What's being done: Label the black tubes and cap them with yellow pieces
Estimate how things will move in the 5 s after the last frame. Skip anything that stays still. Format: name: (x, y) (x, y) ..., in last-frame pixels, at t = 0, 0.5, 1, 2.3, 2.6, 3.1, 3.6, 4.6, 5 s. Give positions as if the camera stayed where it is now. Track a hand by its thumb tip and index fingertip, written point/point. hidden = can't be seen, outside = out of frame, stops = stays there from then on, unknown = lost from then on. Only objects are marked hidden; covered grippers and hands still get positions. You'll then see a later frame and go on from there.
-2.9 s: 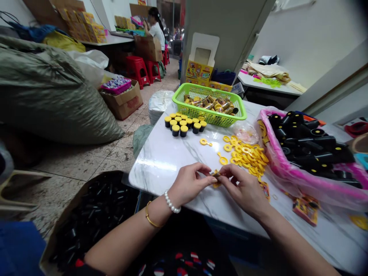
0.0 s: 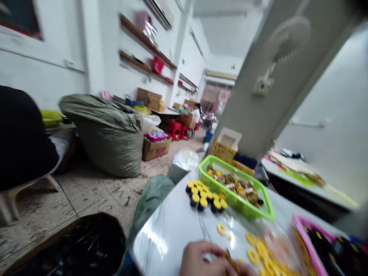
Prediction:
yellow printed label sleeve: (232, 262) (239, 258) (245, 255) (247, 256) (247, 258) (242, 270) (235, 260) (225, 231) (224, 230)
black tube with yellow cap: (216, 206) (216, 206) (216, 206) (216, 206) (216, 206) (216, 206) (216, 206) (242, 222) (235, 233)

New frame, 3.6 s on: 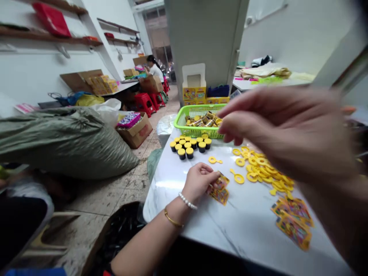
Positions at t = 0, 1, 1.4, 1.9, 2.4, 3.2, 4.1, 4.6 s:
yellow printed label sleeve: (221, 182) (209, 166) (208, 166) (213, 167) (213, 173) (216, 177) (212, 170) (211, 170)
black tube with yellow cap: (202, 147) (221, 151) (218, 163) (224, 166) (219, 173) (220, 176) (216, 169) (215, 171)
left hand: (224, 175)/(214, 176) (204, 163)/(208, 165) (205, 163)/(206, 164) (207, 162)/(207, 165) (223, 176)/(222, 169) (218, 170)/(220, 176) (222, 174)/(218, 169) (220, 175)/(218, 175)
right hand: (227, 120)/(217, 123) (219, 151)/(217, 147) (218, 163)/(218, 157) (220, 171)/(223, 162) (225, 178)/(222, 171) (223, 174)/(223, 171) (221, 177)/(221, 166) (219, 180)/(219, 169)

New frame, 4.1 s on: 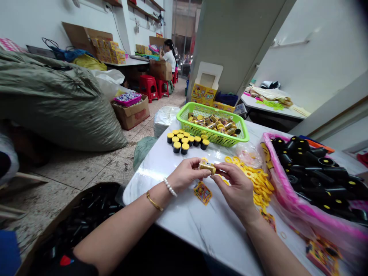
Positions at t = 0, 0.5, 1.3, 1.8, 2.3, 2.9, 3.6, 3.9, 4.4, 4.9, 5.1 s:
yellow printed label sleeve: (202, 192) (202, 192) (202, 192) (202, 192) (202, 190) (217, 173) (208, 171) (203, 169) (201, 161) (205, 163) (206, 165)
black tube with yellow cap: (205, 144) (205, 144) (205, 144) (205, 144) (205, 144) (205, 144) (205, 144) (205, 144) (215, 159) (220, 167) (218, 170)
left hand: (215, 173)/(211, 168) (214, 173)/(210, 173) (200, 161)/(201, 164) (205, 166)/(203, 167) (205, 165)/(202, 167) (209, 168)/(208, 168) (209, 167)/(208, 170) (202, 165)/(202, 169) (202, 159)/(201, 162) (204, 159)/(196, 168) (207, 162)/(201, 169)
right hand: (213, 176)/(216, 166) (209, 178)/(212, 168) (226, 134)/(226, 136) (204, 189)/(201, 177) (207, 182)/(205, 185) (214, 172)/(214, 179) (205, 177)/(206, 184) (208, 145)/(213, 147) (218, 155)/(217, 154) (229, 166)/(225, 166) (223, 168)/(221, 169)

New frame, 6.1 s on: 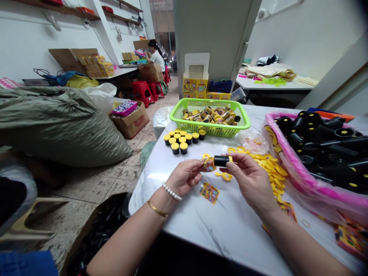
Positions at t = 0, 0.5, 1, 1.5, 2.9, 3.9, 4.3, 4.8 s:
yellow printed label sleeve: (209, 163) (208, 163) (208, 166) (208, 164) (209, 172) (209, 171) hidden hidden
black tube with yellow cap: (223, 161) (224, 160) (221, 166) (219, 167) (213, 173) (213, 171) hidden hidden
left hand: (204, 162)/(209, 163) (205, 161)/(206, 162) (208, 161)/(208, 164) (216, 170)/(212, 158) (219, 178)/(217, 170) (215, 168)/(211, 170) (198, 157)/(197, 161) (176, 148)/(170, 144)
right hand: (227, 163)/(227, 156) (233, 158)/(228, 158) (224, 163)/(225, 163) (223, 173)/(223, 161) (218, 179)/(219, 167) (215, 175)/(215, 165) (205, 133)/(210, 139) (253, 195)/(250, 191)

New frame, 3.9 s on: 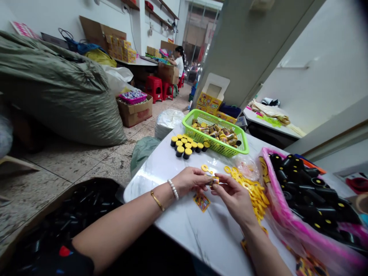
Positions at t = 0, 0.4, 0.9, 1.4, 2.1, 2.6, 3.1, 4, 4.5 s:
yellow printed label sleeve: (201, 202) (201, 202) (201, 202) (201, 202) (202, 200) (193, 230) (191, 237) (187, 234) (183, 235)
black tube with yellow cap: (180, 151) (180, 151) (181, 150) (190, 178) (187, 202) (187, 205) stops
left hand: (218, 179)/(212, 180) (203, 165)/(201, 169) (183, 152)/(179, 146) (196, 181)/(192, 174) (191, 206)/(189, 190) (197, 237)/(189, 224) (184, 240)/(179, 244) (179, 238)/(174, 237) (177, 239)/(175, 237)
right hand: (217, 185)/(216, 176) (215, 146)/(216, 153) (242, 212)/(239, 208) (260, 258)/(256, 247) (209, 203)/(207, 204) (201, 236)/(209, 218) (192, 240)/(189, 241) (186, 241)/(185, 242) (183, 242)/(182, 242)

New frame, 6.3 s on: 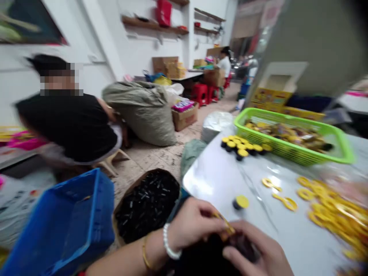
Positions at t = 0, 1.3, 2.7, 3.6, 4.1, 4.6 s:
yellow printed label sleeve: (225, 225) (242, 204) (258, 216) (306, 197) (282, 188) (286, 190)
black tube with yellow cap: (240, 203) (258, 215) (277, 226) (310, 202) (285, 194) (288, 194)
left hand: (236, 227)/(232, 233) (243, 198)/(241, 204) (251, 207)/(244, 200) (326, 210)/(328, 204) (302, 197)/(298, 193) (297, 188)/(291, 188)
right hand: (232, 238)/(231, 221) (259, 220)/(258, 203) (275, 231)/(281, 211) (329, 219)/(324, 204) (297, 206)/(302, 190) (301, 204)/(303, 192)

